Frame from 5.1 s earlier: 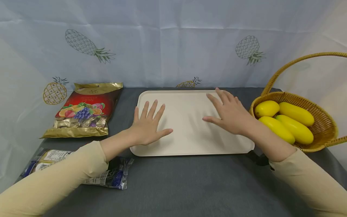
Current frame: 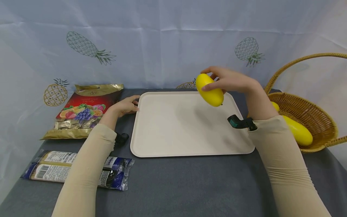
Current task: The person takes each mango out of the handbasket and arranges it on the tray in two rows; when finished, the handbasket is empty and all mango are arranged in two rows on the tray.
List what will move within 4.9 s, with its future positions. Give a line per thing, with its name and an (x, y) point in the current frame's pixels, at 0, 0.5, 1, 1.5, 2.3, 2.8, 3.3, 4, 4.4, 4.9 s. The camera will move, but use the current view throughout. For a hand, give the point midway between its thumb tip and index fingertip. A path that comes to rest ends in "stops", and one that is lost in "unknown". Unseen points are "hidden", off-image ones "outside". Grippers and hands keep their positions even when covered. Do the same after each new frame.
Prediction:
yellow mango: (210, 90) (189, 96) (174, 100) (167, 103) (163, 105) stops
right hand: (202, 80) (181, 87) (167, 91) (160, 94) (156, 96) (156, 94) (166, 81) (189, 60) (214, 60) (246, 66)

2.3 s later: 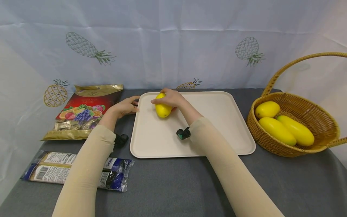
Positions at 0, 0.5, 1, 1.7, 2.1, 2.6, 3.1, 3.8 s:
right hand: (155, 96) (156, 95) (166, 81) (188, 60) (214, 60) (246, 66) (275, 78) (279, 94)

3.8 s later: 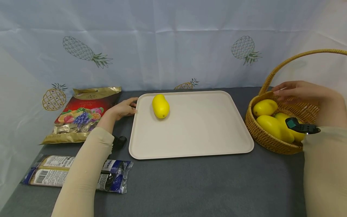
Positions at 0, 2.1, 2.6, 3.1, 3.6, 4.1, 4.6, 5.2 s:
yellow mango: (265, 108) (265, 107) (268, 103) (272, 98) (259, 97) (236, 99) (217, 102) (203, 103)
right hand: (276, 92) (273, 100) unknown

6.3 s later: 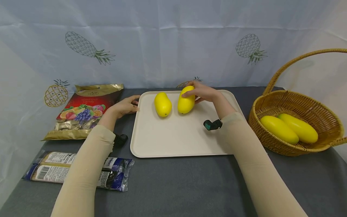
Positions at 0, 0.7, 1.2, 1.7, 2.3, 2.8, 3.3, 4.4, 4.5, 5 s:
right hand: (185, 91) (183, 90) (182, 91) (182, 90) (185, 87) (191, 73) (213, 63) (266, 72) (269, 74) (273, 86)

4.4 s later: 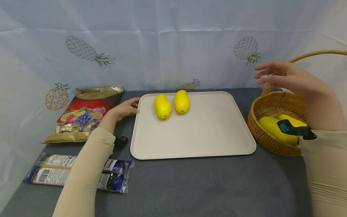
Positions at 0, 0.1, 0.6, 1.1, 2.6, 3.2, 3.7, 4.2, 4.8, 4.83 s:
yellow mango: (277, 130) (277, 130) (277, 130) (277, 130) (275, 131) (274, 126) (278, 111) (259, 91) (221, 100) (220, 100)
right hand: (262, 73) (265, 75) (270, 87) (270, 103) (269, 123) (271, 117) (279, 101) (265, 83) (225, 91) (224, 91)

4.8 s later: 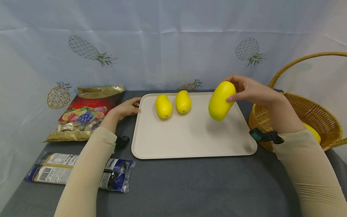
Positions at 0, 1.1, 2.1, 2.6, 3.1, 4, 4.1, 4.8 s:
yellow mango: (222, 101) (192, 117) (180, 130) (179, 134) (178, 132) (172, 138) stops
right hand: (225, 92) (195, 110) (182, 125) (182, 130) (176, 131) (169, 134) (169, 133) (170, 129)

